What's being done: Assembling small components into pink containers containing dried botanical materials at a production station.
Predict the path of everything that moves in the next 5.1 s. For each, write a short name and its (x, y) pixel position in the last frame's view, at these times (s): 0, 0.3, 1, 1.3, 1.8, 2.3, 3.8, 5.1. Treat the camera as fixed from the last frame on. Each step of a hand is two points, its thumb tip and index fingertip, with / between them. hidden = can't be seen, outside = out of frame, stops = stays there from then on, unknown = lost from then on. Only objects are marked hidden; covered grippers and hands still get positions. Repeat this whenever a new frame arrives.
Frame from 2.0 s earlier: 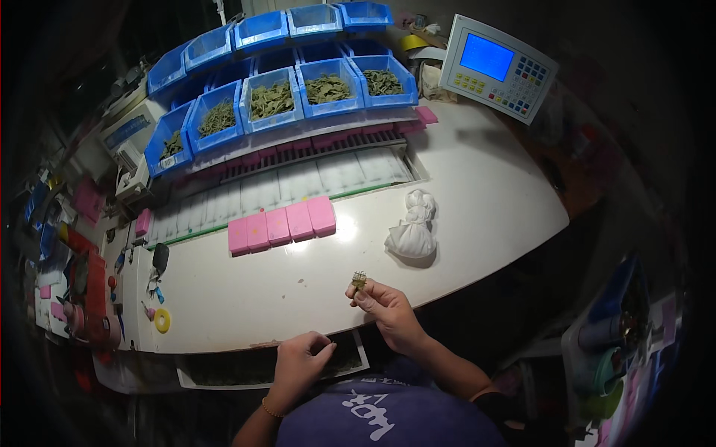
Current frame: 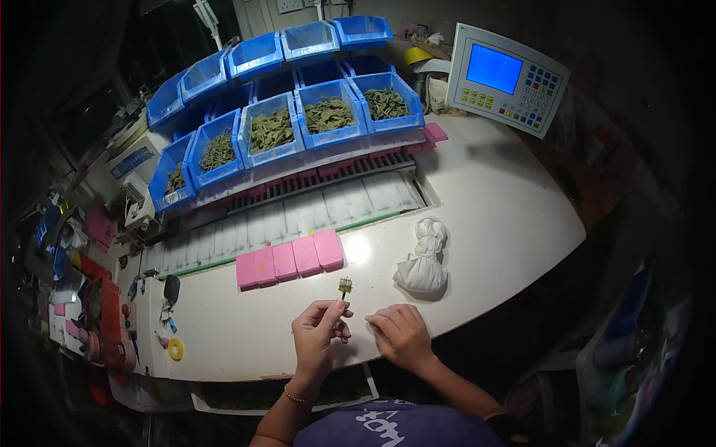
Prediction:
pink rubber mold: (329, 249) (329, 249) (329, 249) (329, 249) (337, 255) (366, 318) (366, 313) (379, 296)
left hand: (336, 303)/(345, 307) (338, 302)/(346, 306) (306, 129)/(298, 135) (314, 117)/(302, 126) (346, 274)/(331, 233) (376, 336)/(356, 297) (298, 106)/(297, 109) (295, 226)/(297, 220)
right hand: (375, 327)/(372, 318) (375, 327)/(372, 318) (373, 332)/(368, 323) (373, 334)/(367, 325) (372, 327)/(372, 313) (373, 316)/(365, 297) (364, 320)/(360, 300) (388, 283)/(372, 279)

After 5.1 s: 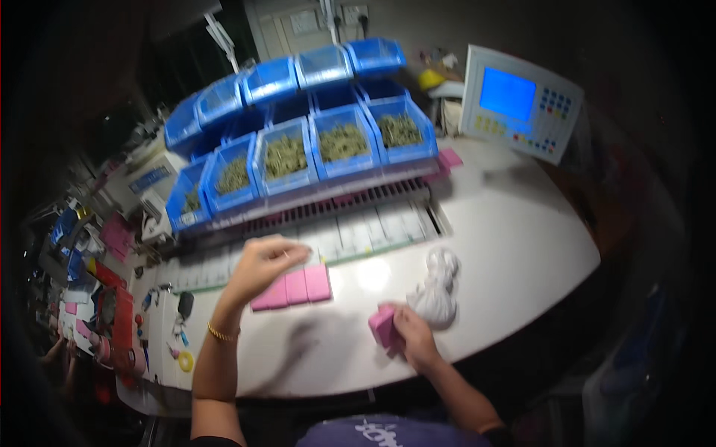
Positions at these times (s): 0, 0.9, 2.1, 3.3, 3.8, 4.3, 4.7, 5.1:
pink rubber mold: (385, 327) (341, 359) (332, 382) (315, 371) (316, 375) (308, 369) (301, 359) (306, 366)
knotted white cloth pouch: (436, 293) (436, 293) (436, 293) (428, 285) (347, 348) (383, 357) (412, 317) (443, 313)
left hand: (303, 257)/(305, 249) (352, 368)/(335, 340) (317, 341)/(350, 346) (298, 328)/(330, 339) (299, 332)/(333, 340) (289, 325)/(323, 330) (275, 315)/(312, 320) (285, 317)/(321, 319)
right hand: (395, 313)/(380, 308) (375, 337)/(356, 328) (349, 375)/(346, 345) (419, 289)/(430, 265) (378, 375)/(341, 366) (398, 383)/(372, 364) (414, 354)/(391, 337) (347, 389)/(338, 386)

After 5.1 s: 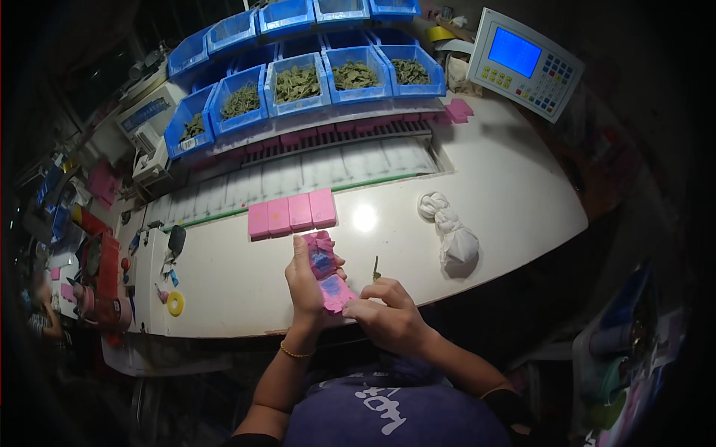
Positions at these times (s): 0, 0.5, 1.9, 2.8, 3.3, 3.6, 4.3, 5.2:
pink rubber mold: (328, 274) (337, 264) (262, 214) (180, 188) stops
small green wax piece with stem: (377, 273) hidden (373, 261) (380, 243) (371, 254) (369, 278) (388, 254) (372, 240)
left hand: (293, 237)/(329, 243) (303, 243)/(339, 248) (280, 220)/(264, 205) (326, 231)/(327, 234) (362, 272)/(371, 274) (363, 284)/(364, 277) (337, 334)/(329, 337) (360, 255)/(364, 257)
right hand: (356, 316)/(350, 310) (354, 311)/(365, 279) (385, 260)/(386, 255) (382, 248)/(374, 240) (371, 269)/(363, 263) (370, 279)/(369, 273) (385, 273)/(372, 271) (399, 259)/(396, 250)

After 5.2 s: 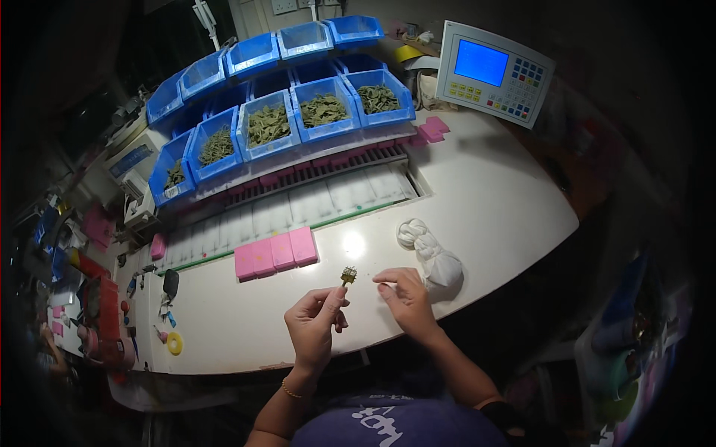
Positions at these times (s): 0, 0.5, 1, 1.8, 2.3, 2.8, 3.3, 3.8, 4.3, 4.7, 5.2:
pink rubber mold: (303, 246) (303, 246) (303, 246) (309, 254) (340, 311) (353, 314) (336, 316) (348, 311) (329, 327) (331, 339) (338, 339)
small green wax piece with stem: (348, 276) (349, 257) hidden hidden hidden hidden hidden hidden hidden hidden hidden
small green wax piece with stem: hidden hidden hidden hidden hidden (356, 313) (347, 314) (337, 315) (328, 316) hidden hidden
left hand: (339, 291)/(344, 292) (340, 272)/(344, 275) (275, 151)/(270, 161) (319, 270)/(298, 235) (352, 329)/(341, 298) (353, 331)/(339, 305) (340, 323)/(322, 296) (348, 332)/(326, 308) (302, 295)/(344, 307) (301, 305)/(341, 322) (324, 309)/(345, 326)
right hand: (381, 289)/(377, 281) (382, 306)/(377, 297) (386, 307)/(385, 297) (375, 300)/(374, 286) (354, 304)/(338, 298) (375, 300)/(355, 293) (358, 318)/(349, 297) (361, 320)/(341, 302) (351, 368)/(333, 362) (348, 319)/(331, 303) (354, 330)/(353, 326)

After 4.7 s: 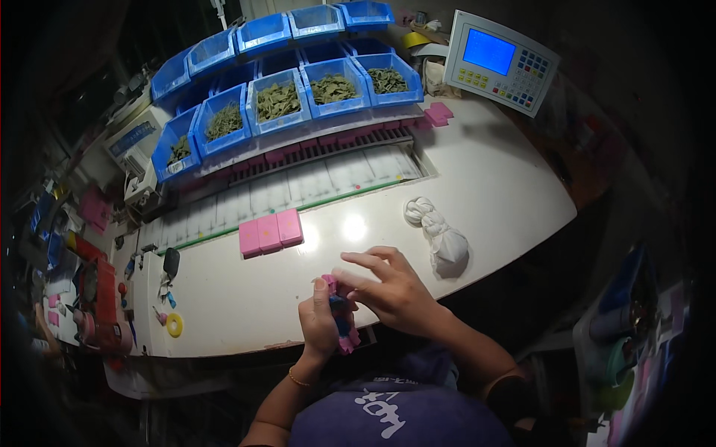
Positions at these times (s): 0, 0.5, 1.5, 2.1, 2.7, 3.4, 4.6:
pink rubber mold: (341, 314) (347, 314) (335, 320) (314, 288) (361, 295) (346, 289) (202, 207)
knotted white cloth pouch: (442, 238) (442, 238) (349, 278) (403, 250) (433, 237) stops
small green wax piece with stem: hidden hidden hidden (357, 273) (357, 273) (357, 273) (383, 243)
left hand: (310, 279)/(349, 298) (334, 283)/(352, 303) (309, 271)/(342, 279) (286, 264)/(317, 267) (355, 305)/(350, 291) (342, 299)/(333, 287) (260, 210)/(256, 209)
right hand: (359, 293)/(344, 275) (364, 305)/(363, 300) (371, 297)/(342, 285) (410, 287)/(391, 260) (365, 307)/(362, 286) (368, 298)/(362, 284) (380, 248)/(373, 246)

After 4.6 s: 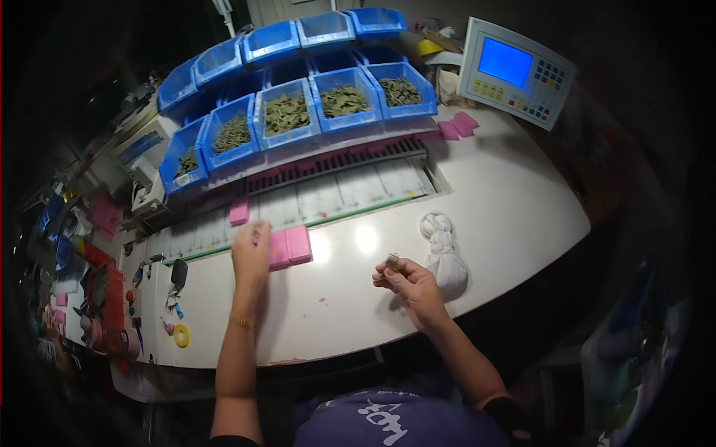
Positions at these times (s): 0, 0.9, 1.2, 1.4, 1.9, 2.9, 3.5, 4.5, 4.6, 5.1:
pink rubber mold: (299, 244) (299, 244) (299, 244) (299, 244) (299, 244) (299, 244) (299, 244) (299, 244) (299, 244) (314, 258)
small green wax piece with stem: (392, 264) (372, 307) (385, 309) (389, 289) (388, 288) (355, 269) (355, 259) hidden hidden hidden
left hand: (267, 226)/(263, 225) (369, 312)/(367, 307) (359, 302)/(361, 302) (369, 335)/(370, 335) (335, 367)/(333, 366) (348, 287)/(350, 289) (349, 276)/(350, 279) (276, 102)/(269, 103) (267, 112)/(258, 115) (326, 278)/(308, 238)
right hand: (389, 269)/(381, 266) (374, 305)/(376, 298) (375, 314)/(373, 309) (381, 300)/(376, 296) (385, 300)/(377, 296) (365, 362)/(361, 349) (399, 315)/(391, 300) (389, 326)/(387, 319) (389, 324)/(385, 316) (384, 310)/(385, 293)

